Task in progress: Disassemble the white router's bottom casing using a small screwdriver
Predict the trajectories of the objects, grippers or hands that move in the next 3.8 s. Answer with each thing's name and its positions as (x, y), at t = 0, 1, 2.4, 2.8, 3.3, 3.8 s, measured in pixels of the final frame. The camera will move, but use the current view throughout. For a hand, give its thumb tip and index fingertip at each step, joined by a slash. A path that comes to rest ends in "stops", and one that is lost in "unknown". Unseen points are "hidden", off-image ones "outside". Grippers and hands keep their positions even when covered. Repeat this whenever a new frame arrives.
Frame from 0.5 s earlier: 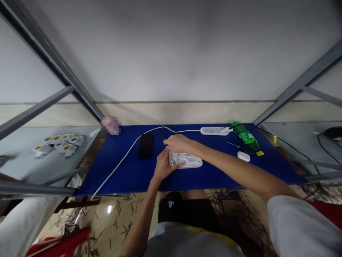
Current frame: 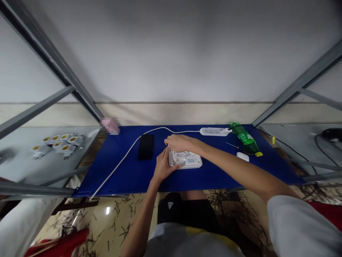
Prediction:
small screwdriver with red and blue handle: (168, 145) (167, 146) hidden (180, 138) (214, 151) (213, 151)
right hand: (170, 146)/(169, 148) (168, 145)/(167, 147) (170, 147)/(172, 149) (179, 140)/(181, 142) (216, 152)/(214, 153) (219, 159)/(221, 152)

